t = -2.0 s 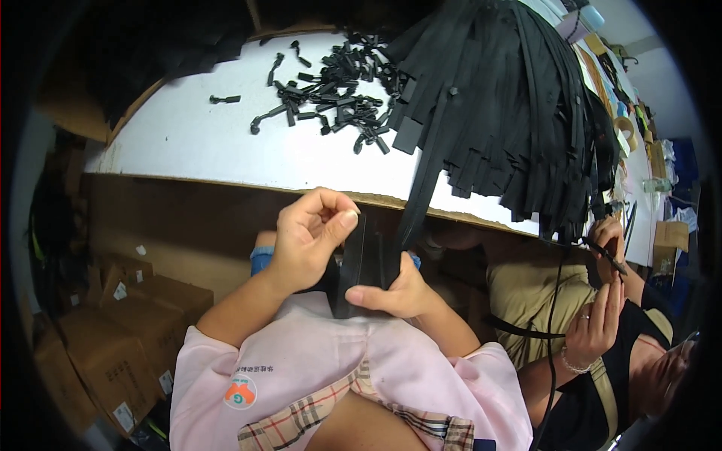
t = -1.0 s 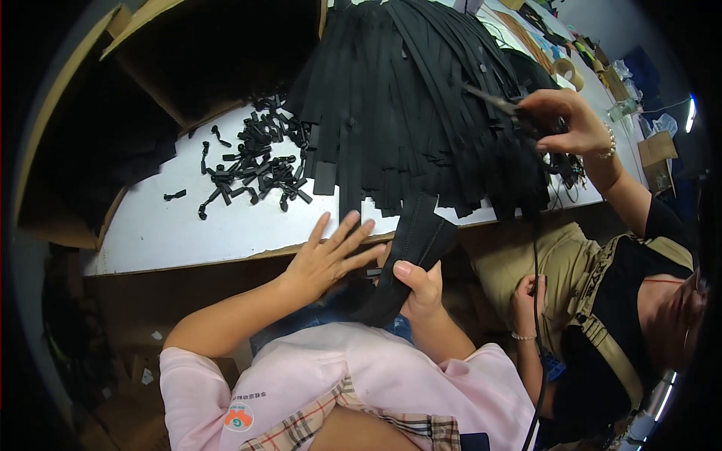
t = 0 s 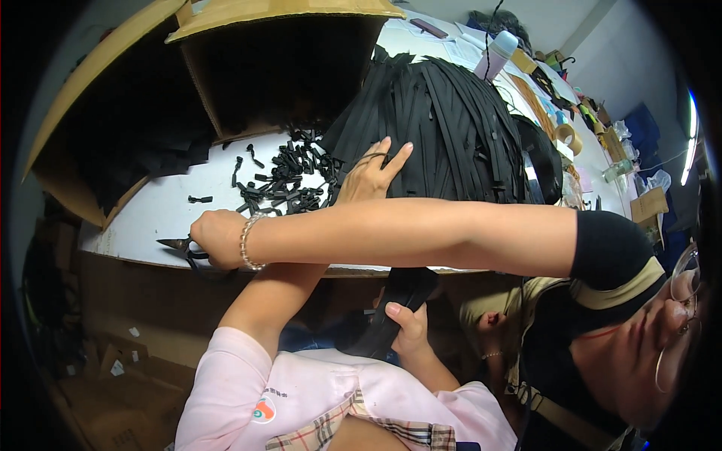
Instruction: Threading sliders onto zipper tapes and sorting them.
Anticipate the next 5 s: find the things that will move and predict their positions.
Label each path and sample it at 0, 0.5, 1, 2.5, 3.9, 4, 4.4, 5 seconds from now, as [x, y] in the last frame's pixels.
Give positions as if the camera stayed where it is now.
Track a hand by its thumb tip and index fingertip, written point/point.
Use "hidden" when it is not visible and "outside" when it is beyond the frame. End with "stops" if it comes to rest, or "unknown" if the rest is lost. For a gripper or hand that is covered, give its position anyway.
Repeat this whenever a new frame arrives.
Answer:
small bundle of black zipper tapes: [397, 302] [368, 294] [365, 298] [360, 293] [502, 121] [501, 114] hidden hidden
black scissors: [190, 248] [190, 248] [190, 237] [175, 231] [175, 231] [175, 231] [175, 231] [167, 233]
left hand: [405, 185]/[405, 145] [342, 231]/[348, 199] [225, 257]/[230, 238] [333, 321]/[330, 313] [281, 288]/[280, 290] [275, 287]/[276, 290] [257, 272]/[258, 273] [207, 243]/[172, 222]
right hand: [392, 307]/[387, 289] [365, 296]/[361, 285] [359, 299]/[358, 289] [342, 304]/[345, 292] [543, 146]/[526, 150] [541, 146]/[525, 148] [551, 175]/[547, 164] [225, 243]/[197, 219]

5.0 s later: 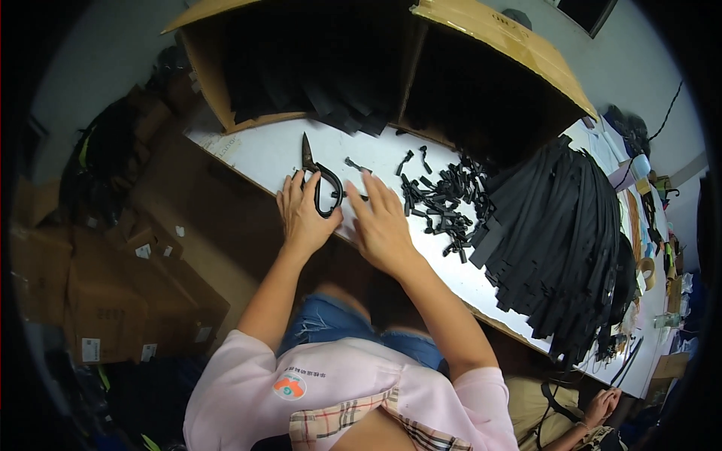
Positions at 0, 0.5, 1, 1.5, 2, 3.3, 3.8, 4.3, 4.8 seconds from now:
black scissors: [315, 179] [294, 171] [290, 163] [296, 173] stops
thick bundle of black zipper tapes: hidden hidden hidden hidden [362, 96] [423, 72] [478, 80] [458, 23] [414, 241]
black zipper slider with pull: [357, 166] [377, 170] [386, 176] hidden hidden hidden hidden hidden hidden
black zipper slider with pull: [385, 203] [385, 203] [386, 188] hidden hidden hidden hidden hidden hidden
left hand: [338, 209]/[314, 172] [312, 200]/[293, 165] [308, 192]/[297, 175] [354, 112]/[363, 90] [365, 109]/[374, 90] [433, 74]/[418, 67] [504, 98]/[489, 72] [508, 10]/[508, 6] [445, 215]/[461, 185]
right hand: [363, 221]/[353, 185] [375, 195]/[374, 177] [396, 198]/[398, 193] [439, 214]/[443, 199] [438, 216]/[444, 200] [431, 207]/[441, 192] [398, 98]/[427, 91] [438, 93]/[519, 32] [380, 308]/[386, 281]

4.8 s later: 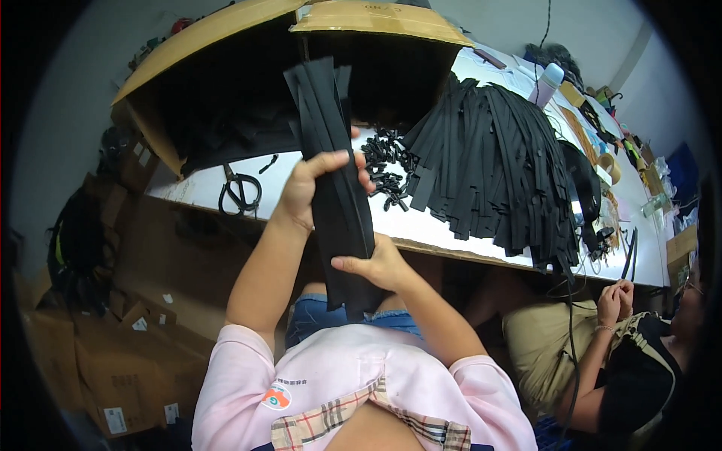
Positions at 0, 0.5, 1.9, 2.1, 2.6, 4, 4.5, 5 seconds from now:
thick bundle of black zipper tapes: [338, 192] [386, 247] [311, 245] [369, 235] [381, 240] [345, 255] [336, 253] [340, 248]
single black zipper tape: hidden hidden [530, 327] [416, 219] hidden hidden hidden hidden
left hand: [345, 155]/[357, 134] [387, 287]/[396, 274] [337, 258]/[343, 251] [380, 245]/[381, 234] [401, 270]/[405, 254] [363, 266]/[366, 264] [354, 259]/[356, 254] [360, 253]/[360, 253]
right hand: [337, 263]/[337, 241] [402, 205]/[413, 175] [637, 297]/[633, 291] [404, 197]/[408, 192] [371, 222]/[372, 194] [374, 255]/[378, 238] [359, 263]/[366, 268] [363, 267]/[375, 271]

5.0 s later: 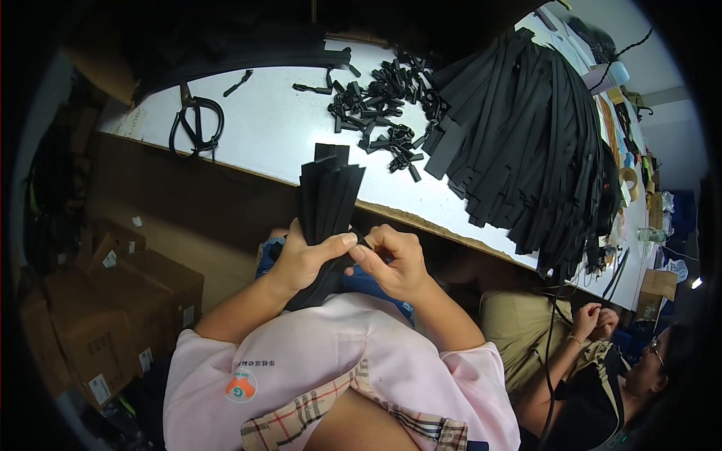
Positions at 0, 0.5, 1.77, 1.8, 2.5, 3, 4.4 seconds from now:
thick bundle of black zipper tapes: [325, 220] [343, 214] [340, 211] [340, 211] [353, 219] [346, 219] [360, 235]
black zipper slider with pull: hidden hidden [392, 169] [391, 168] [383, 225] [388, 231] hidden
left hand: [352, 233]/[352, 228] [367, 235]/[362, 237] [371, 218]/[366, 203] [370, 214]/[365, 201] [377, 235]/[379, 220] [377, 232]/[382, 212] [388, 255]/[390, 232]
right hand: [354, 251]/[369, 257] [349, 280]/[363, 286] [405, 174]/[405, 173] [407, 168]/[407, 168] [391, 232]/[390, 221] [393, 239]/[392, 242] [400, 243]/[391, 258]

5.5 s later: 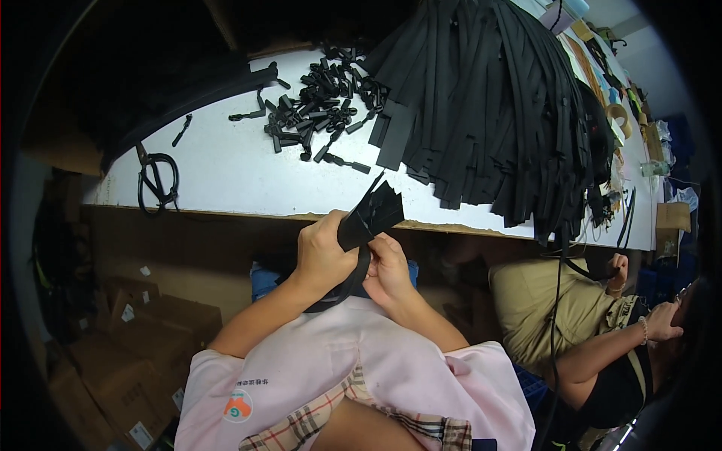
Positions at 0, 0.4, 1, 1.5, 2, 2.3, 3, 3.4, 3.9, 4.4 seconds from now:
thick bundle of black zipper tapes: [361, 231] [310, 239] [316, 242] [279, 237] [244, 224] [290, 228] [295, 245] [290, 236] [307, 243] [306, 247]
black zipper slider with pull: [349, 163] [349, 163] [349, 163] [349, 163] [346, 164] [344, 164] [337, 200] [337, 236] [343, 248] hidden
few black zipper tapes: hidden hidden [356, 259] [354, 256] [324, 152] [375, 172] [386, 224] [378, 230] [377, 228] [382, 253]
left hand: [357, 233]/[349, 224] [345, 242]/[342, 242] [335, 276]/[345, 256] [308, 249]/[309, 245] [281, 209]/[280, 213] [322, 231]/[322, 224] [332, 234]/[330, 215] [319, 239]/[321, 221] [335, 255]/[341, 238] [335, 248]/[339, 228]
right hand: [369, 233]/[367, 243] [351, 263]/[353, 262] [349, 240]/[334, 201] [320, 259]/[327, 258] [330, 165]/[342, 156] [346, 181]/[359, 170] [350, 224]/[350, 212] [348, 242]/[346, 247] [353, 254]/[362, 255] [347, 249]/[353, 252]

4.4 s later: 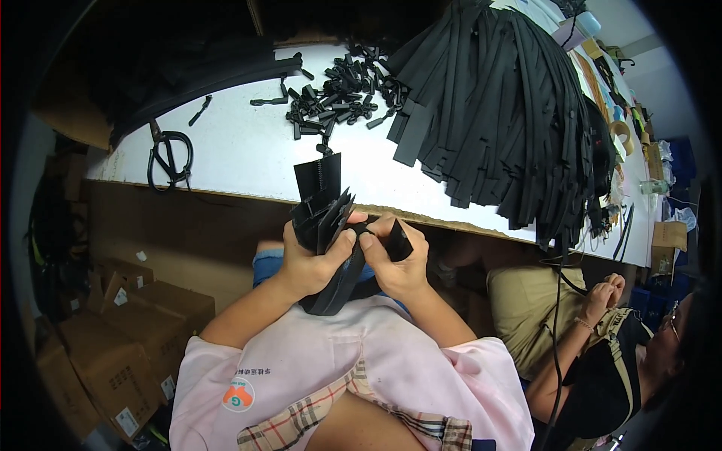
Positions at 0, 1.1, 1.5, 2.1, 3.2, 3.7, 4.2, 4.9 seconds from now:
thick bundle of black zipper tapes: [324, 231] [321, 226] [331, 213] [337, 214] [351, 225] [319, 219] [298, 171] [298, 167]
few black zipper tapes: [397, 242] [406, 235] [434, 222] [403, 204] [405, 219] [489, 233] [402, 294] hidden
left hand: [352, 234]/[358, 214] [360, 241]/[357, 239] [361, 242]/[359, 225] [367, 248]/[363, 222] [375, 261]/[380, 246] [337, 248]/[345, 227] [319, 159]/[333, 167] [299, 152]/[319, 109]
right hand: [363, 236]/[368, 240] [368, 250]/[369, 243] [405, 230]/[391, 220] [372, 209]/[375, 189] [374, 207]/[385, 156] [629, 232]/[609, 213] [541, 312]/[515, 283] [311, 252]/[311, 227]

